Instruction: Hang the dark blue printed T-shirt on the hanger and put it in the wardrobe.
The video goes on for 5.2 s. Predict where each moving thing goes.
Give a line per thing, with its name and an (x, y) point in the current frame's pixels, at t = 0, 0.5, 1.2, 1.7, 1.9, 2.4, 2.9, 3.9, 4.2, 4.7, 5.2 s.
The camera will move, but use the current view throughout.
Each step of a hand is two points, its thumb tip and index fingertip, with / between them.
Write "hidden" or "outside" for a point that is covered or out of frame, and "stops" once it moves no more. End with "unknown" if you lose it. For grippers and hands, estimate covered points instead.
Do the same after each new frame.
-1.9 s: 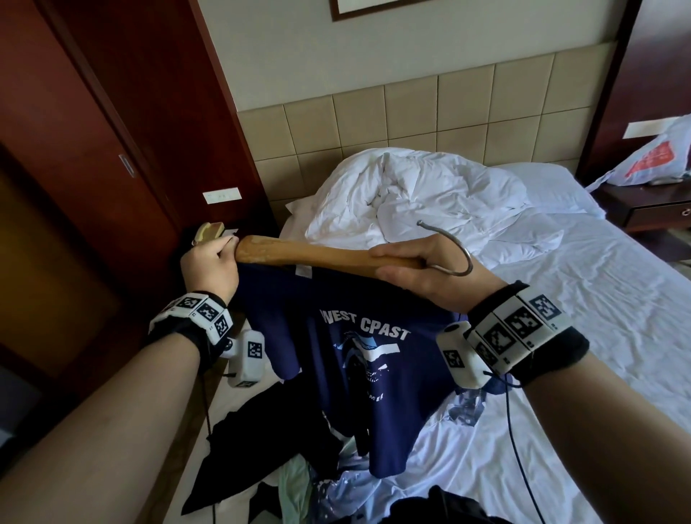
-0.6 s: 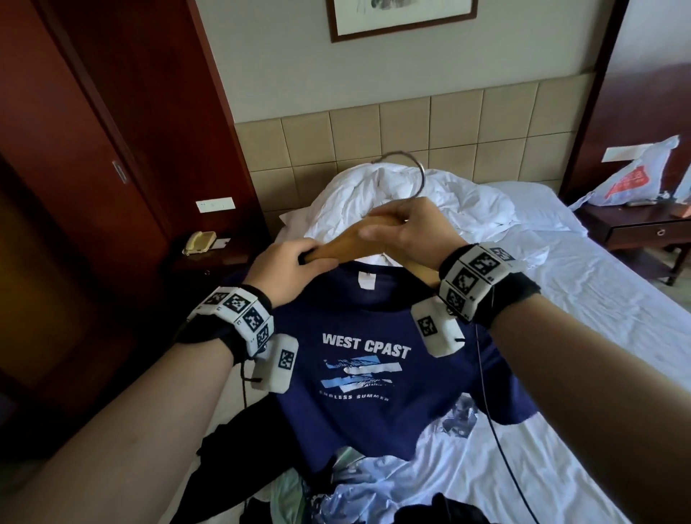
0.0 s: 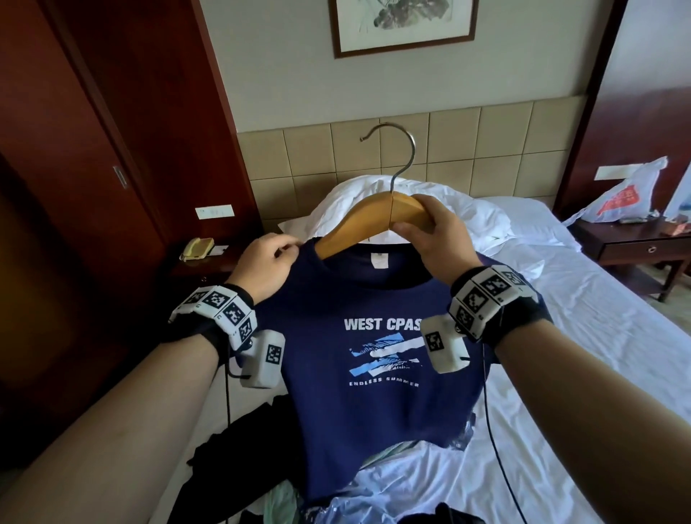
dark blue printed T-shirt: (383, 357) (392, 349) (374, 361) (353, 351) (350, 353) (398, 354) (391, 349) (329, 393) (295, 423) (270, 460) outside
wooden hanger with metal hook: (387, 212) (392, 209) (360, 212) (338, 203) (343, 208) (367, 198) (381, 187) (315, 235) (298, 261) (243, 300) (4, 437)
left hand: (295, 244)/(302, 245) (304, 232)/(309, 236) (347, 227)/(337, 193) (321, 219)/(307, 181) (326, 221)/(307, 180) (328, 230)/(320, 203) (298, 241)/(290, 223) (274, 256)/(253, 210) (256, 292)/(240, 244) (194, 343)/(172, 304) outside
right hand: (393, 223)/(407, 198) (400, 222)/(407, 203) (407, 209)/(411, 186) (404, 238)/(416, 217) (406, 240)/(424, 215) (376, 216)/(391, 158) (389, 205)/(411, 144) (319, 256)/(338, 194) (300, 283)/(326, 222) (288, 334)/(294, 286) (100, 449)/(100, 380)

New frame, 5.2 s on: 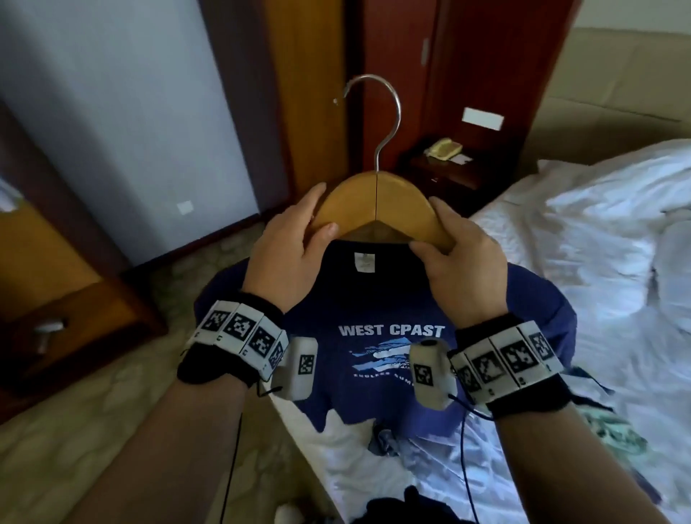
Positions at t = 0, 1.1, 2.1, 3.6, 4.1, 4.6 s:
dark blue printed T-shirt: (380, 348) outside outside outside outside outside
wooden hanger with metal hook: (377, 198) outside outside outside outside outside
left hand: (330, 223)/(319, 183) outside outside outside outside outside
right hand: (412, 242)/(432, 197) outside outside outside outside outside

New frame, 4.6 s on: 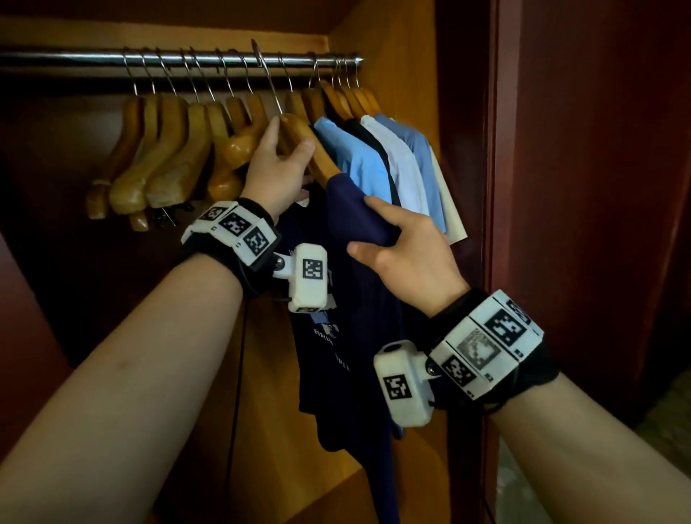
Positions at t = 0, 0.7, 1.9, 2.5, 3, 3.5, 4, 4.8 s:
dark blue printed T-shirt: (351, 308) (320, 284) (349, 248) (342, 243) (326, 242) (308, 263) (302, 265) (313, 259)
wooden hanger with metal hook: (299, 135) (313, 106) (311, 97) (304, 95) (301, 85) (284, 78) (282, 99) (287, 113)
wooden hanger with metal hook: (252, 124) (237, 115) (287, 114) (277, 112) (255, 106) (249, 102) (250, 108) (258, 106)
bunch of empty wooden hangers: (173, 157) (148, 152) (198, 143) (191, 141) (156, 138) (147, 135) (153, 136) (161, 134)
left hand: (307, 137)/(275, 118) (255, 138)/(243, 130) (298, 130)/(266, 130) (283, 126)/(265, 127) (254, 100)/(239, 116) (255, 108)/(229, 115) (257, 126)/(240, 126) (263, 121)/(241, 123)
right hand: (348, 245)/(364, 192) (329, 194)/(356, 154) (349, 169)/(360, 135) (339, 163)/(354, 131) (327, 152)/(344, 119) (294, 119)/(304, 101) (289, 143)/(304, 123) (303, 152)/(316, 140)

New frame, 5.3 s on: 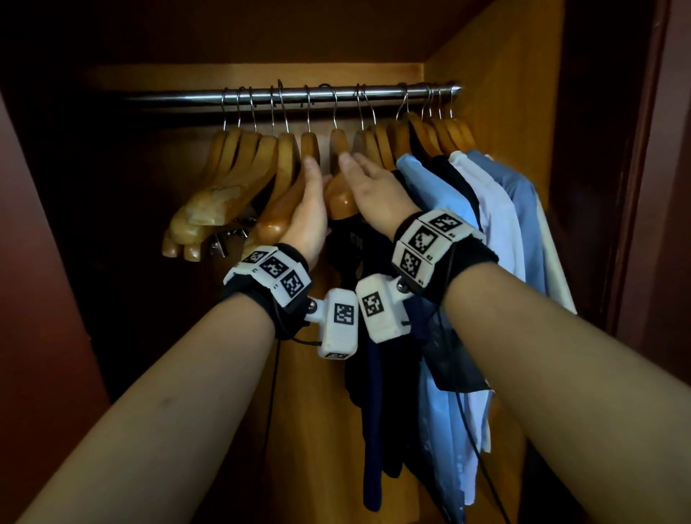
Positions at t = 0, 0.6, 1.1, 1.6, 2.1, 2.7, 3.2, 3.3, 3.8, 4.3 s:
wooden hanger with metal hook: (339, 151) (342, 151) (345, 149) (341, 148) (330, 147) (318, 139) (318, 128) (311, 125) (352, 130) outside
bunch of empty wooden hangers: (246, 186) (256, 178) (254, 178) (254, 181) (258, 181) (261, 181) (263, 179) (266, 183) (279, 182) (279, 182)
left hand: (307, 155)/(335, 174) (310, 200)/(316, 194) (316, 203)/(319, 190) (295, 207)/(300, 192) (289, 207)/(297, 193) (283, 209)/(293, 195) (279, 211)/(290, 196) (288, 220)/(293, 200) (353, 213)/(328, 175) outside
right hand: (339, 157)/(348, 155) (329, 176)/(347, 167) (336, 183)/(341, 176) (336, 191)/(353, 155) (345, 189)/(350, 184) (335, 183)/(341, 181) (338, 196)/(345, 182) (333, 208)/(343, 176) (396, 304)/(419, 240) unknown

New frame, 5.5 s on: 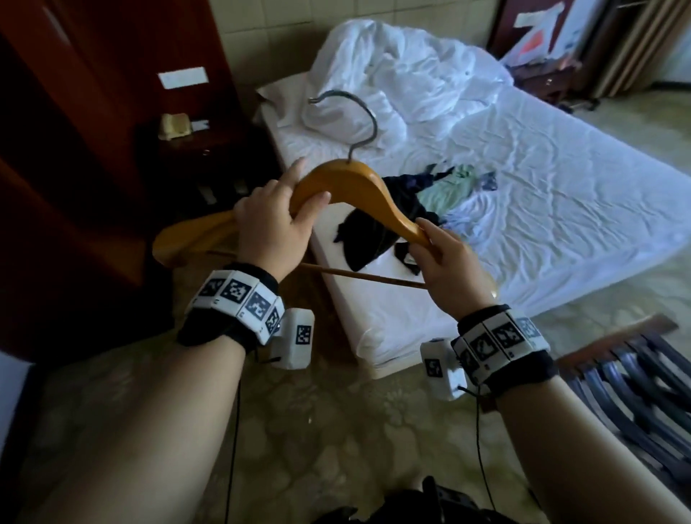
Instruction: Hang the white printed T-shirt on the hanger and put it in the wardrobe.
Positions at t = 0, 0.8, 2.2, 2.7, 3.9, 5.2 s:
wooden hanger with metal hook: (348, 182) (571, 120) (544, 112) (531, 154) (526, 168) (516, 165)
white printed T-shirt: (470, 216) (470, 216) (470, 216) (470, 216) (485, 206) (492, 222)
left hand: (324, 190)/(303, 161) (565, 114)/(546, 101) (535, 110)/(514, 111) (487, 172)/(472, 174) (496, 194)/(486, 192) (500, 205)/(492, 209)
right hand: (412, 244)/(415, 217) (582, 134)/(584, 118) (546, 109)/(540, 103) (532, 154)/(527, 155) (527, 169)/(523, 169) (518, 168)/(513, 168)

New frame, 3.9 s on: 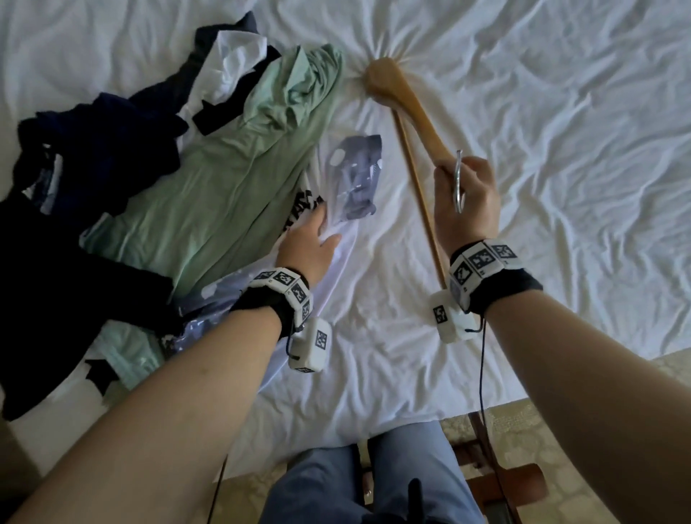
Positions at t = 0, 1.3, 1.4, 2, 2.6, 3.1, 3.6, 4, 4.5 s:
wooden hanger with metal hook: (445, 162) (420, 142) (419, 143) (421, 145) (354, 172) hidden hidden hidden hidden
white printed T-shirt: (318, 238) (332, 279) (328, 281) (328, 280) (302, 294) (135, 477) hidden hidden hidden
left hand: (335, 231)/(326, 202) (337, 271)/(323, 266) (307, 255)/(296, 245) (312, 238)/(308, 243) (297, 221)/(299, 210) unknown
right hand: (441, 176)/(435, 162) (417, 161)/(410, 143) (416, 159)/(410, 142) (416, 156)/(409, 142) (331, 206)/(332, 196) (74, 171)/(122, 107) unknown

